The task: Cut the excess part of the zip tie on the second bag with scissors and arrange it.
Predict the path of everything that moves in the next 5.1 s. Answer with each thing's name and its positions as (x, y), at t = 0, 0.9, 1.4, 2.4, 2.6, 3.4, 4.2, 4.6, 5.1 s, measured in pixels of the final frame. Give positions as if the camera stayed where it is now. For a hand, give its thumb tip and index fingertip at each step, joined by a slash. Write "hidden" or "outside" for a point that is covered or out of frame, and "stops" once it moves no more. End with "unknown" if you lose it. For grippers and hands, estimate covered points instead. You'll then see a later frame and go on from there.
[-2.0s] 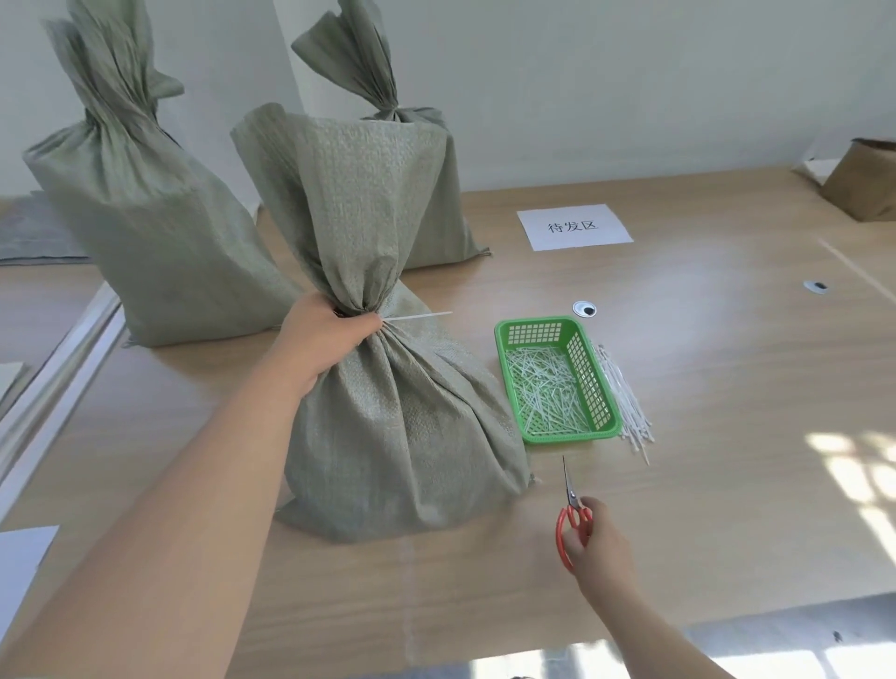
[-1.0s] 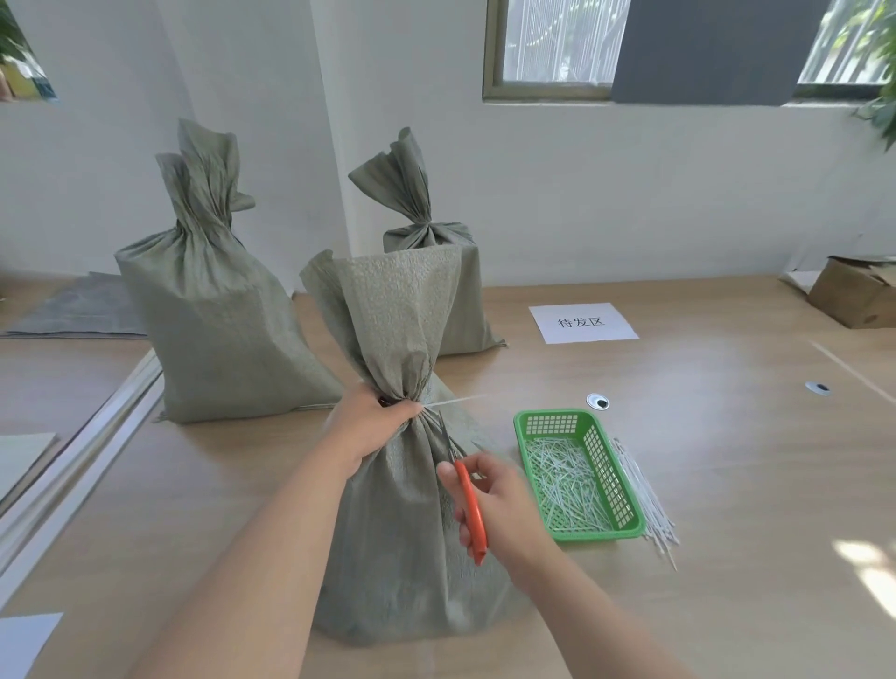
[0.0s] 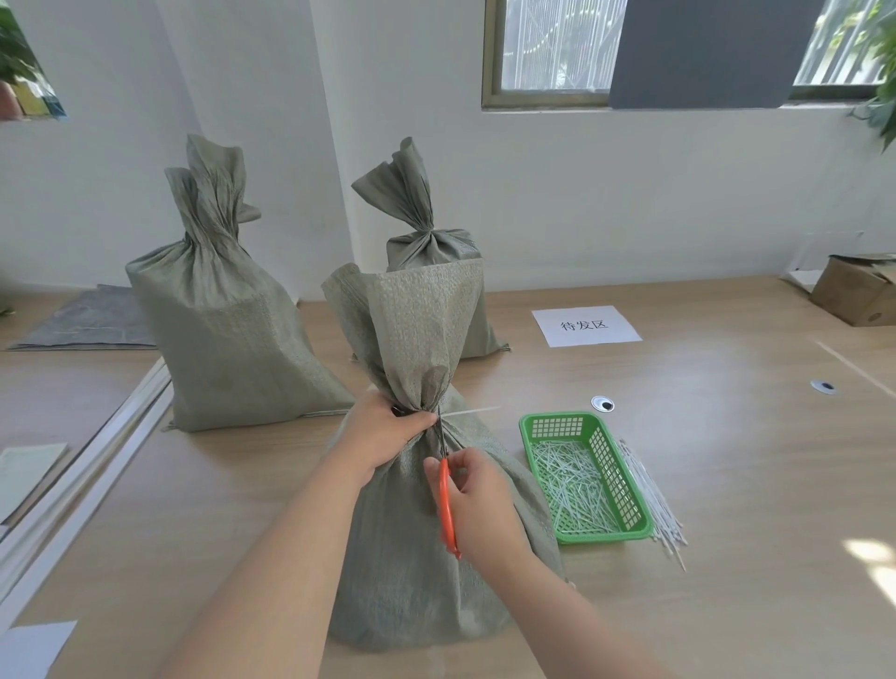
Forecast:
grey-green woven sack: (413, 518) (426, 519) (435, 510) (433, 509) (430, 510) (422, 503) (489, 354) (601, 285) (642, 255)
red-handled scissors: (445, 479) (518, 495) (587, 618) (586, 624) (586, 624) (586, 624) (586, 624) hidden hidden
left hand: (431, 414)/(431, 403) (434, 416)/(431, 397) (435, 415)/(430, 403) (435, 409)/(415, 420) (434, 413)/(396, 413) (399, 530)/(366, 483) (496, 348)/(442, 303) (605, 270)/(578, 234) (654, 247)/(616, 228)
right hand: (426, 456)/(438, 472) (497, 473)/(511, 481) (580, 610)/(596, 618) (553, 519)/(561, 503) (500, 474)/(507, 440) (473, 544)/(483, 476) (566, 374)/(579, 320) (673, 295)/(688, 252) (703, 260)/(709, 228)

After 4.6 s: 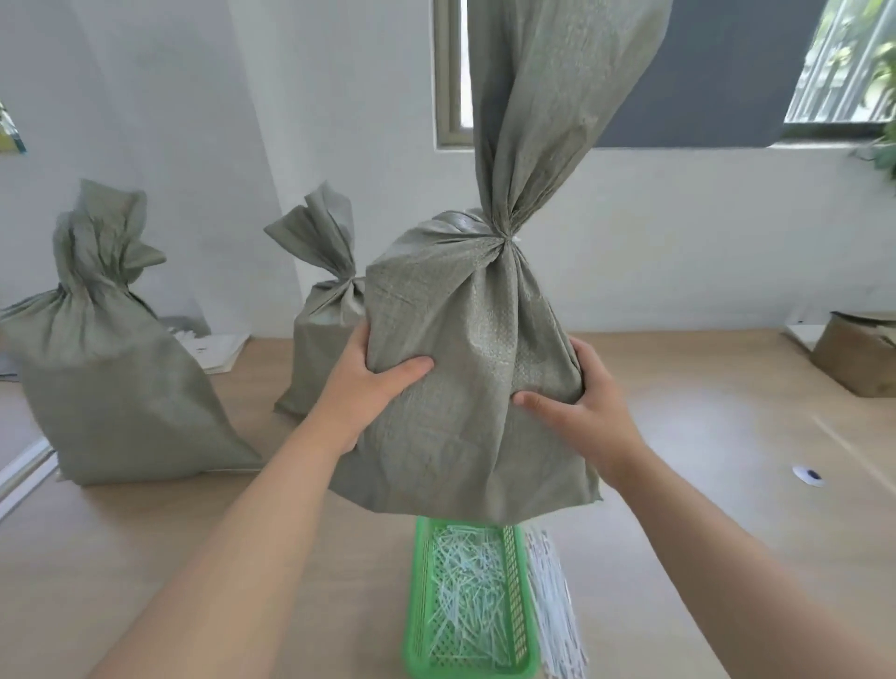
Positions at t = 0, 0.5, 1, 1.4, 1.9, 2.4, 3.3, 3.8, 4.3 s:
grey-green woven sack: (473, 364) (569, 315) (539, 333) (523, 344) (523, 344) (522, 355) stops
left hand: (434, 361)/(402, 315) (557, 316)/(523, 289) (523, 337)/(502, 312) (514, 344)/(487, 324) (504, 352)/(485, 335) (500, 353)/(474, 324) (336, 501)/(318, 471) (301, 566)/(289, 535) (382, 569)/(379, 547)
right hand: (514, 397)/(544, 340) (614, 334)/(627, 294) (573, 344)/(579, 314) (553, 355)/(559, 325) (556, 354)/(563, 325) (560, 349)/(570, 315) (411, 458)/(408, 420) (372, 522)/(358, 497) (412, 540)/(402, 539)

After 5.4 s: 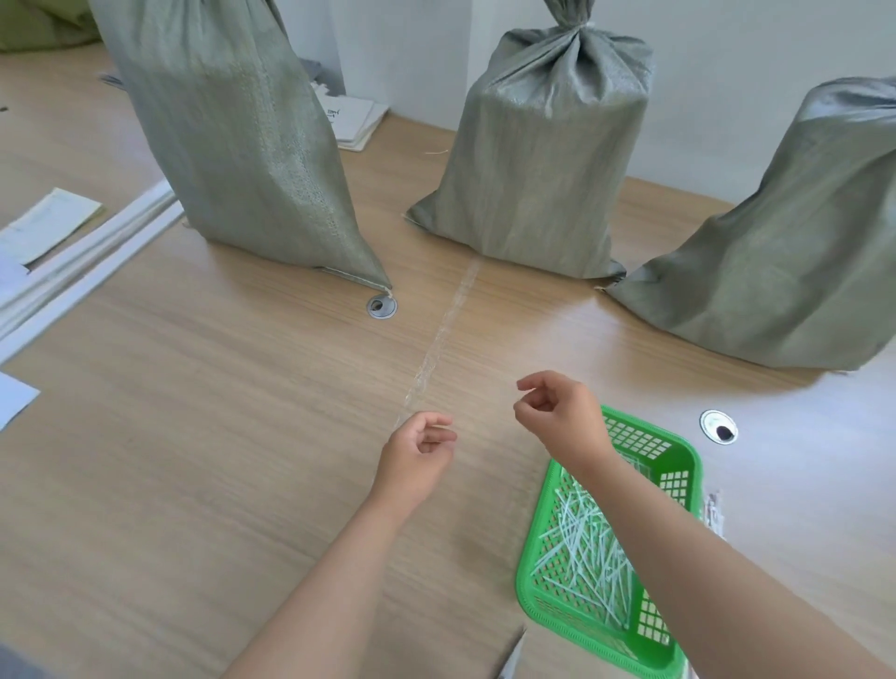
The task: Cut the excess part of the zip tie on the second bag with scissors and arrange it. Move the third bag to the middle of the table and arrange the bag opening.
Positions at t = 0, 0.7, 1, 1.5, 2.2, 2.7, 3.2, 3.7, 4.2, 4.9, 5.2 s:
grey-green woven sack: (245, 140) (245, 140) (245, 140) (245, 140) (245, 140) (245, 140) (245, 140) (244, 128) (187, 117) (264, 318) (311, 415)
left hand: (448, 445)/(452, 425) (467, 533)/(475, 516) (462, 576)/(473, 558) (300, 586)/(306, 562) (6, 337)/(0, 273) (50, 124)/(27, 69) outside outside outside outside (77, 164)/outside
right hand: (523, 410)/(516, 394) (620, 545)/(616, 525) (605, 557)/(598, 534) (449, 526)/(439, 507) (181, 269)/(184, 236) (121, 66)/(141, 46) outside outside outside (207, 129)/(255, 191) (252, 298)/(336, 335)

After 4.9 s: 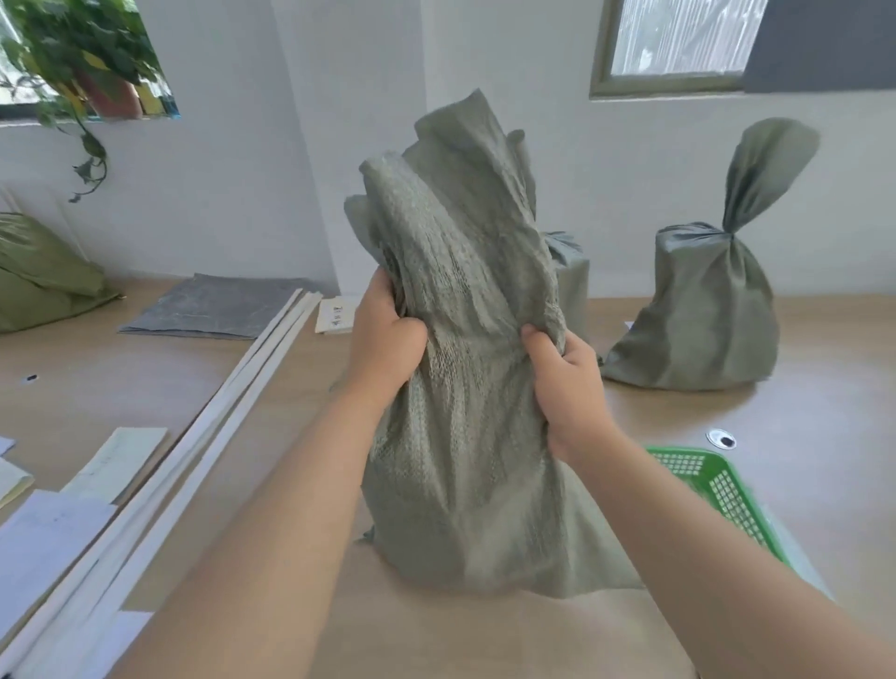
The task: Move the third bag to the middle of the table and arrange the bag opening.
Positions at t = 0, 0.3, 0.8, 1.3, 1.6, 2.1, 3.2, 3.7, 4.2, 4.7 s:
grey-green woven sack: (469, 434) (537, 479) (606, 527) (625, 544) (620, 543) (602, 546) (631, 544) (629, 550) (622, 544) (586, 540)
left hand: (411, 329)/(422, 262) (506, 349)/(523, 279) (661, 383)/(634, 329) (706, 434)/(680, 397) (753, 479)/(650, 363) (661, 430)/(624, 395) (674, 456)/(635, 358) (634, 434)/(634, 430) (656, 412)/(618, 409) (645, 407)/(620, 412)
right hand: (522, 326)/(518, 349) (620, 369)/(605, 392) (708, 402)/(696, 401) (685, 402)/(657, 376) (674, 385)/(664, 354) (628, 393)/(615, 352) (777, 346)/(736, 329) (684, 336)/(716, 317) (708, 326)/(708, 307) (745, 401)/(718, 367)

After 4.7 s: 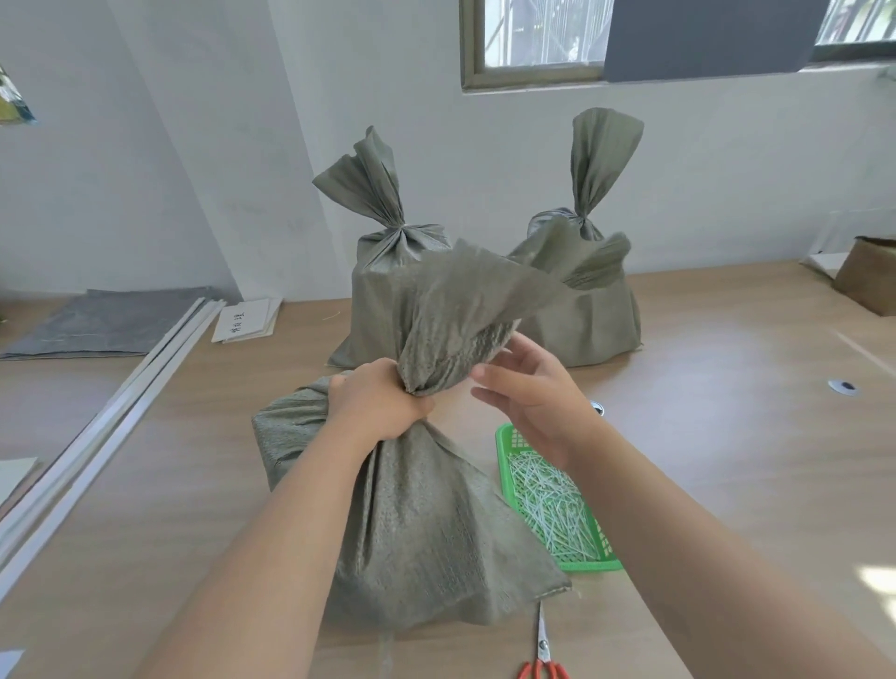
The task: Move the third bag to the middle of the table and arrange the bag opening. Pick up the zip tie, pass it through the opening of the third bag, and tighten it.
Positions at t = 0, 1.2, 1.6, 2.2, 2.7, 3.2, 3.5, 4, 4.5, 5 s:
grey-green woven sack: (413, 518) (445, 498) (442, 497) (435, 510) (424, 507) (420, 506) (387, 507) (377, 512) (389, 498) (392, 515)
white zip tie: hidden hidden hidden (638, 548) (655, 533) (667, 448) (585, 388) (434, 392) (433, 370) (453, 357)
left hand: (428, 389)/(411, 395) (463, 390)/(414, 405) (472, 396)/(413, 413) (461, 398)/(406, 409) (442, 394)/(402, 408) (429, 394)/(403, 401) (434, 397)/(429, 394) (436, 379)/(419, 396) (431, 362)/(435, 347) (427, 372)/(425, 355)
right hand: (471, 376)/(468, 346) (641, 534)/(636, 512) (641, 543)/(627, 542) (639, 560)/(641, 567) (659, 536)/(656, 544) (666, 454)/(670, 461) (573, 390)/(568, 396) (444, 397)/(423, 384) (414, 383)/(422, 377) (438, 355)/(441, 377)

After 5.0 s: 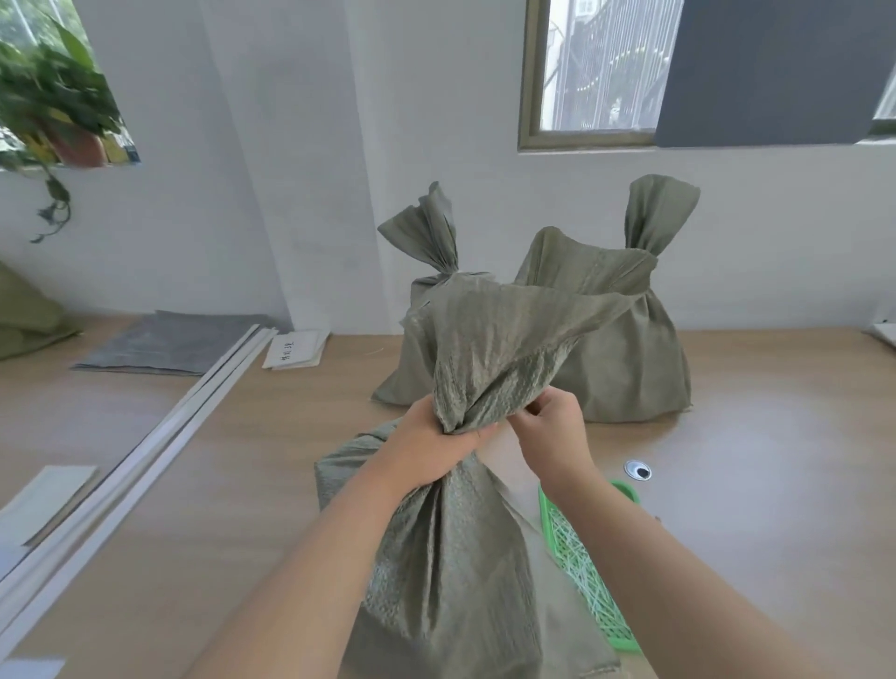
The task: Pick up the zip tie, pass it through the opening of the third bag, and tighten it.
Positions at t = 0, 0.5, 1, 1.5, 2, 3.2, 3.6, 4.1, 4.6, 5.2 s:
grey-green woven sack: (455, 567) (438, 561) (438, 563) (451, 573) (450, 585) (439, 565) (430, 561) (434, 558) (426, 547) (430, 540)
white zip tie: (521, 410) (504, 465) (496, 454) (496, 457) (483, 472) hidden (449, 480) (459, 454) (454, 447) (468, 439)
left hand: (494, 423)/(495, 407) (507, 432)/(492, 428) (493, 429)/(466, 442) (491, 426)/(460, 421) (479, 428)/(455, 442) (451, 421)/(450, 409) (478, 434)/(466, 431) (477, 436)/(470, 431) (471, 465)/(457, 459) (471, 434)/(469, 430)
right hand: (503, 407)/(511, 431) (495, 390)/(484, 385) (503, 458)/(494, 473) (499, 433)/(511, 449) (484, 458)/(465, 456) (473, 469)/(466, 467) (454, 483)/(451, 481) (464, 457)/(474, 479) (462, 447)/(471, 476) (482, 449)/(475, 439)

